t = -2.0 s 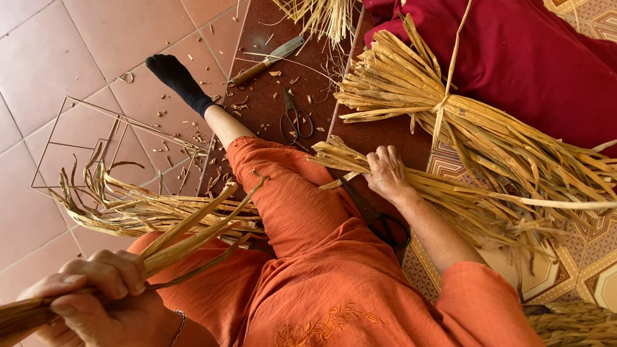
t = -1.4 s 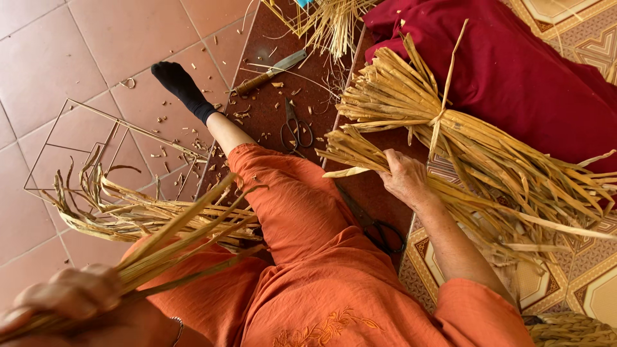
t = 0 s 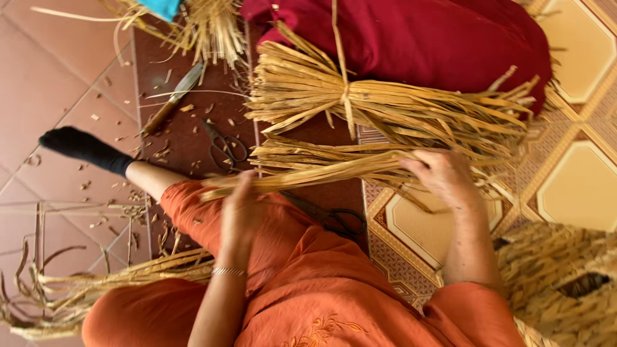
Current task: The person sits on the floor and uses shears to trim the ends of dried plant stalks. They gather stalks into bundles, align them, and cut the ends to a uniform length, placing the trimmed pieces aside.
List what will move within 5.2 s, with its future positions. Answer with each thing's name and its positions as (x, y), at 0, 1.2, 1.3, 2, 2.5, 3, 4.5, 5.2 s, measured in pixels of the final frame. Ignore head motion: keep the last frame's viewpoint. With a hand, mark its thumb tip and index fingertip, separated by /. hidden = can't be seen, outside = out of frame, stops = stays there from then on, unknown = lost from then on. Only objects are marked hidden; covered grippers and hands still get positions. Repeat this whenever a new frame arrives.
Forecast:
small bunch of trimmed dried stalks: (323, 173) (265, 171) stops
bunch of long curved dried stalks: hidden hidden hidden hidden hidden (75, 303) (51, 305) (43, 319)
left hand: (247, 174)/(255, 173) (104, 259)/(97, 256) (95, 288)/(88, 290) (97, 309)/(83, 330) (81, 315)/(82, 314) (57, 332)/(65, 320) (36, 328)/(38, 320) (55, 309)/(65, 293)
right hand: (401, 165)/(414, 171) (275, 155)/(278, 125) (258, 161)/(261, 140) (147, 295)/(126, 254) (146, 277)/(149, 263) (144, 279)/(148, 263) (111, 301)/(116, 297) (117, 298)/(125, 294)

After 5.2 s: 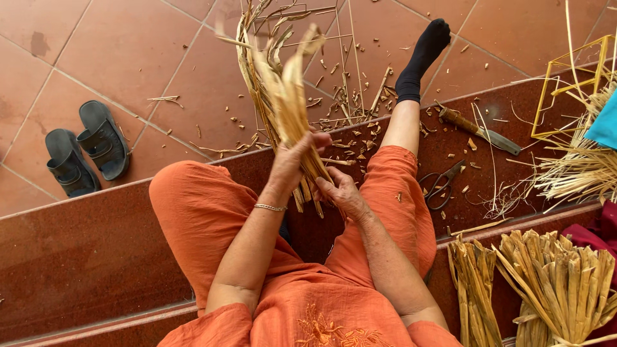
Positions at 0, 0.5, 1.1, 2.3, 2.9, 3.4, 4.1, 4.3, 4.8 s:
bunch of long curved dried stalks: (292, 116) (286, 117) (292, 123) (313, 124) (314, 124) (326, 132) (322, 129) (334, 120) (337, 144)
left hand: (309, 131)/(315, 127) (308, 130)/(310, 117) (323, 137)/(315, 120) (361, 166)/(362, 157) (345, 151)/(350, 138) (365, 162)/(370, 160) (393, 198)/(392, 180) (390, 212)/(389, 178) (350, 133)/(353, 129)
right hand: (316, 174)/(311, 171) (352, 177)/(337, 173) (363, 183)/(362, 178) (343, 163)/(348, 162) (368, 172)/(370, 175) (413, 166)/(382, 156) (344, 167)/(349, 145) (363, 161)/(361, 146) (395, 212)/(391, 196)

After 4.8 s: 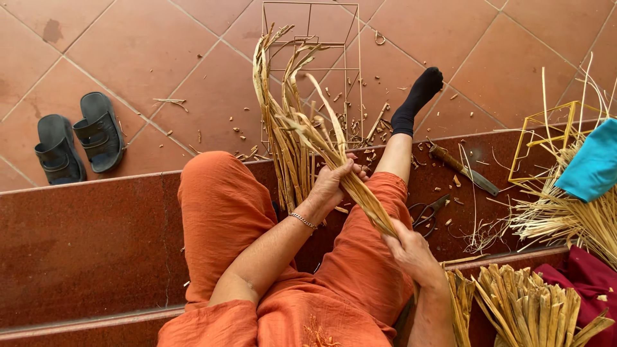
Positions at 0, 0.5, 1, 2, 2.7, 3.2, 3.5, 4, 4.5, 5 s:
bunch of long curved dried stalks: (337, 164) (348, 177) (347, 187) (373, 230) (375, 214) (379, 215) (382, 218) (383, 223) (375, 234) (378, 235)
left hand: (352, 154)/(354, 151) (342, 146)/(344, 136) (332, 138)/(341, 133) (384, 245)/(405, 204) (383, 211)/(389, 213) (380, 214)/(381, 221) (384, 219)/(388, 222) (383, 226)/(390, 230) (394, 242)/(391, 243) (391, 239)/(392, 241)
right hand: (385, 234)/(382, 219) (412, 268)/(410, 258) (407, 268)/(404, 257) (391, 234)/(387, 224) (425, 222)/(436, 210) (425, 216)/(422, 199) (421, 216)/(424, 207) (427, 218)/(425, 202) (384, 226)/(387, 212) (426, 220)/(411, 193)

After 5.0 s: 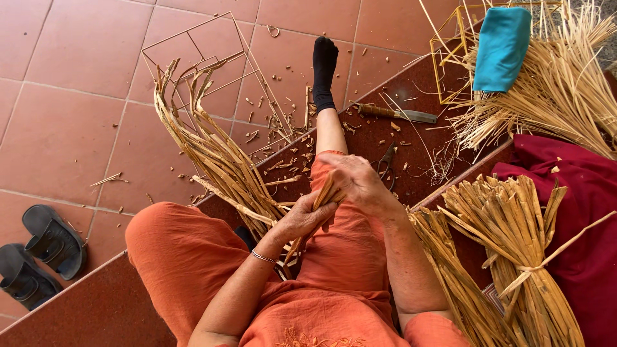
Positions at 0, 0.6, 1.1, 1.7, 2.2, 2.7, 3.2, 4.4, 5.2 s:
bunch of long curved dried stalks: (316, 207) (273, 194) (299, 189) (315, 180) (317, 183) (313, 184) (313, 182) (317, 186) (319, 184)
large black-handled shears: hidden (399, 303) (394, 305) (421, 300) (379, 217) (353, 193) (359, 192) (350, 197) (353, 193)
left hand: (335, 205)/(339, 205) (283, 183)/(292, 189) (311, 174)/(312, 174) (324, 164)/(327, 166) (331, 172)/(333, 174) (328, 173)/(328, 179) (326, 173)/(330, 172) (331, 176)/(334, 169) (334, 177)/(333, 167)
right hand: (336, 174)/(321, 156) (406, 285)/(411, 286) (393, 333)/(409, 312) (413, 313)/(427, 302) (393, 245)/(372, 213) (361, 212)/(349, 182) (364, 205)/(350, 187) (352, 211)/(343, 192) (361, 206)/(343, 191)

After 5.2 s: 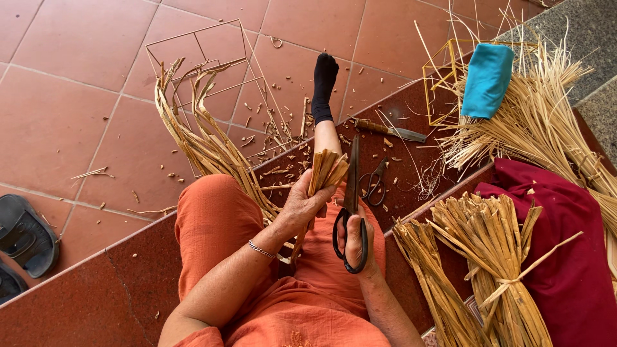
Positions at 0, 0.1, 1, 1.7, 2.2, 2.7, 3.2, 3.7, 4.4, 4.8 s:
left hand: (332, 187)/(330, 177) (328, 183)/(331, 177) (330, 189)/(332, 179) (323, 177)/(322, 176) (327, 183)/(329, 175) (328, 186)/(329, 185) (321, 178)/(324, 182) (319, 178)/(322, 179) (325, 183)/(326, 184) (326, 186)/(328, 187)
right hand: (357, 216)/(338, 201) (360, 218)/(339, 198) (354, 219)/(346, 192) (357, 235)/(337, 207) (352, 225)/(342, 199) (350, 218)/(344, 205) (352, 229)/(338, 203) (351, 225)/(338, 200) (352, 228)/(340, 201) (351, 220)/(341, 203)

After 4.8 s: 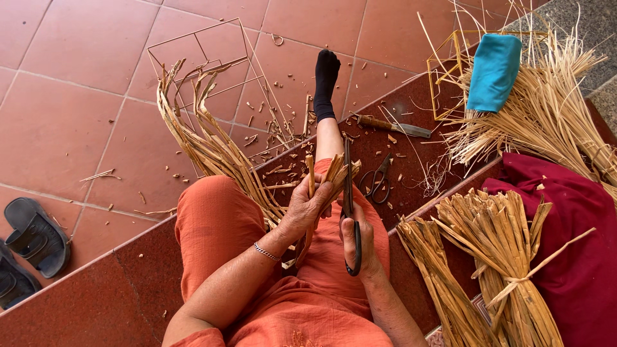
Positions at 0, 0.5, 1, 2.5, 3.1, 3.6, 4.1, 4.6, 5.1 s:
bunch of long curved dried stalks: (319, 197) (320, 197) (320, 196) (321, 193) (320, 194) (317, 195) (318, 196) (318, 196) (331, 208)
large black-handled shears: (349, 205) (352, 209) (342, 210) (344, 210) (353, 210) (353, 208) (353, 208) (371, 204) (395, 226)
left hand: (327, 184)/(329, 185) (322, 179)/(329, 184) (320, 177)/(327, 182) (334, 199)/(323, 172) (335, 191)/(314, 158) (332, 189)/(334, 193) (334, 195)/(334, 196) (336, 194)/(336, 192) (350, 214)/(353, 198)
right hand: (352, 219)/(343, 201) (360, 231)/(342, 204) (349, 228)/(338, 202) (334, 234)/(349, 200) (362, 226)/(341, 220) (363, 226)/(343, 203) (360, 228)/(345, 203) (372, 219)/(360, 207) (383, 243)/(396, 218)

